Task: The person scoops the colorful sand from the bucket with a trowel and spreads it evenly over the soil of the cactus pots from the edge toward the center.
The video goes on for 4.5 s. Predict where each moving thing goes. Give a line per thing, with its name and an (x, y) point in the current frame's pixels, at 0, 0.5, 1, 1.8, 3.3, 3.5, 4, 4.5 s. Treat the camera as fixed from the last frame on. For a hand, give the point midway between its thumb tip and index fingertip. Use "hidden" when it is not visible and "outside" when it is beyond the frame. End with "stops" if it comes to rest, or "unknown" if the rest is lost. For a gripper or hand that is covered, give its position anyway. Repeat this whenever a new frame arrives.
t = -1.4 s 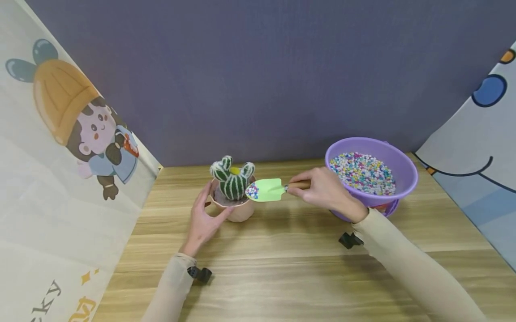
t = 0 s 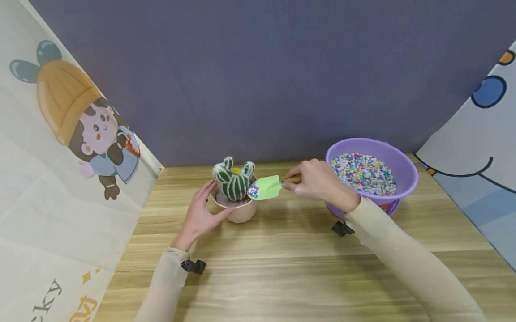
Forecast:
green trowel with wooden handle: (275, 186) (275, 187) (275, 188) (276, 188) (277, 184) (276, 186) (280, 186) (288, 181)
right hand: (286, 184) (286, 184) (287, 185) (286, 185) (288, 181) (288, 182) (291, 182) (302, 179)

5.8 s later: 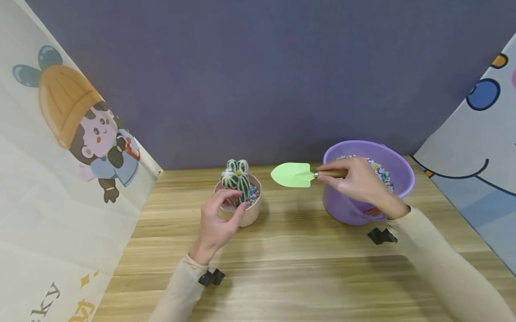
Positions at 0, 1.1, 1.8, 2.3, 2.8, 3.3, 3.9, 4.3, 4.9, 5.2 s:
green trowel with wooden handle: (304, 175) (331, 172) (350, 169) (364, 167) (375, 176) (391, 170) (364, 173) (367, 170) (371, 168) (371, 167)
left hand: (245, 201) (285, 208) (305, 203) (319, 192) (340, 185) (344, 187) stops
right hand: (320, 176) (349, 174) (370, 171) (384, 170) (394, 176) (410, 169) (378, 174) (384, 172) (390, 171) (391, 171)

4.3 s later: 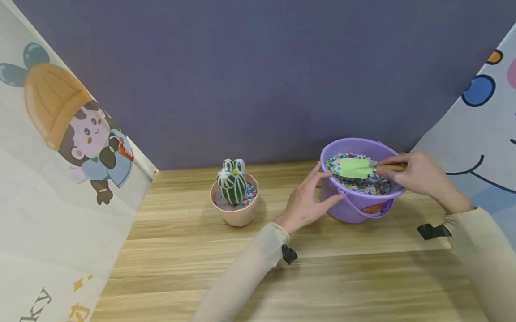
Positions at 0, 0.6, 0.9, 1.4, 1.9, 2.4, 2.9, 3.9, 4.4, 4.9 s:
green trowel with wooden handle: (364, 168) (368, 166) (368, 165) (370, 165) (371, 164) (368, 163) (363, 164) (346, 173) (340, 176) (328, 179)
left hand: (341, 186) (341, 185) (341, 184) (337, 184) (326, 189) (316, 190) (306, 192) (281, 204) (241, 204) (221, 196)
right hand: (381, 170) (387, 169) (388, 168) (390, 168) (393, 166) (391, 165) (385, 166) (368, 174) (360, 176) (349, 179)

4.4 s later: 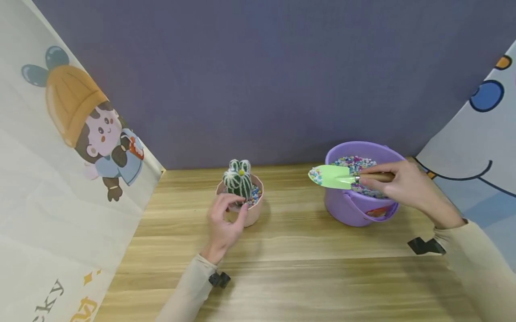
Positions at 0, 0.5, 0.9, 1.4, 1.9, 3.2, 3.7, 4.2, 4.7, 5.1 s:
green trowel with wooden handle: (343, 178) (332, 181) (324, 180) (312, 181) (302, 182) (281, 187) (279, 187) stops
left hand: (246, 204) (227, 195) (232, 197) (232, 197) (234, 197) (230, 197) (231, 198) (232, 196) stops
right hand: (364, 179) (353, 182) (343, 183) (331, 182) (320, 181) (294, 185) (290, 184) stops

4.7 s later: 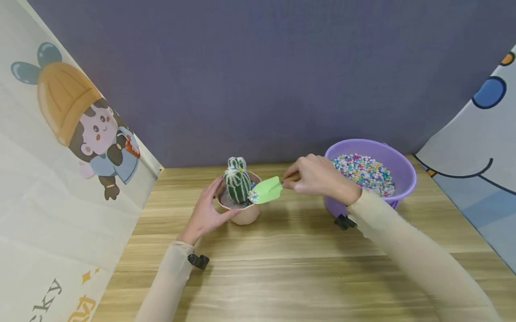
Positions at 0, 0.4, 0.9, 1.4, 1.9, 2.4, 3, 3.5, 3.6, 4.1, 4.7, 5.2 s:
green trowel with wooden handle: (275, 188) (275, 187) (275, 187) (275, 188) (276, 188) (278, 189) (280, 188) (280, 189) (280, 189) (284, 187) (293, 181) (303, 175)
left hand: (232, 194) (233, 194) (230, 195) (231, 196) (232, 197) (233, 196) (232, 196) (233, 195) (233, 196) (230, 194) (227, 191) (242, 197)
right hand: (285, 184) (285, 183) (285, 184) (284, 184) (285, 185) (287, 185) (290, 184) (291, 184) (291, 184) (296, 184) (307, 178) (318, 173)

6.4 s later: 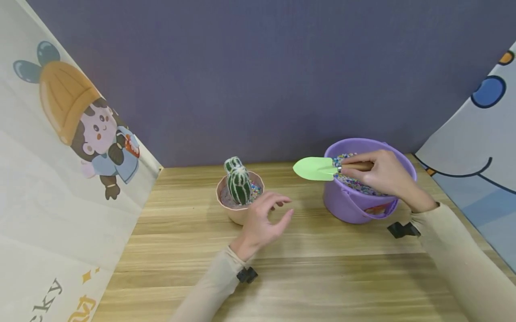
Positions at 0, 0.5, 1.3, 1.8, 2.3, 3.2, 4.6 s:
green trowel with wooden handle: (327, 169) (338, 167) (364, 165) (385, 168) (385, 170) (380, 170) (380, 172)
left hand: (294, 208) (306, 201) (329, 179) (340, 176) stops
right hand: (345, 170) (356, 167) (383, 166) (402, 168) (404, 168) (400, 172) (401, 173)

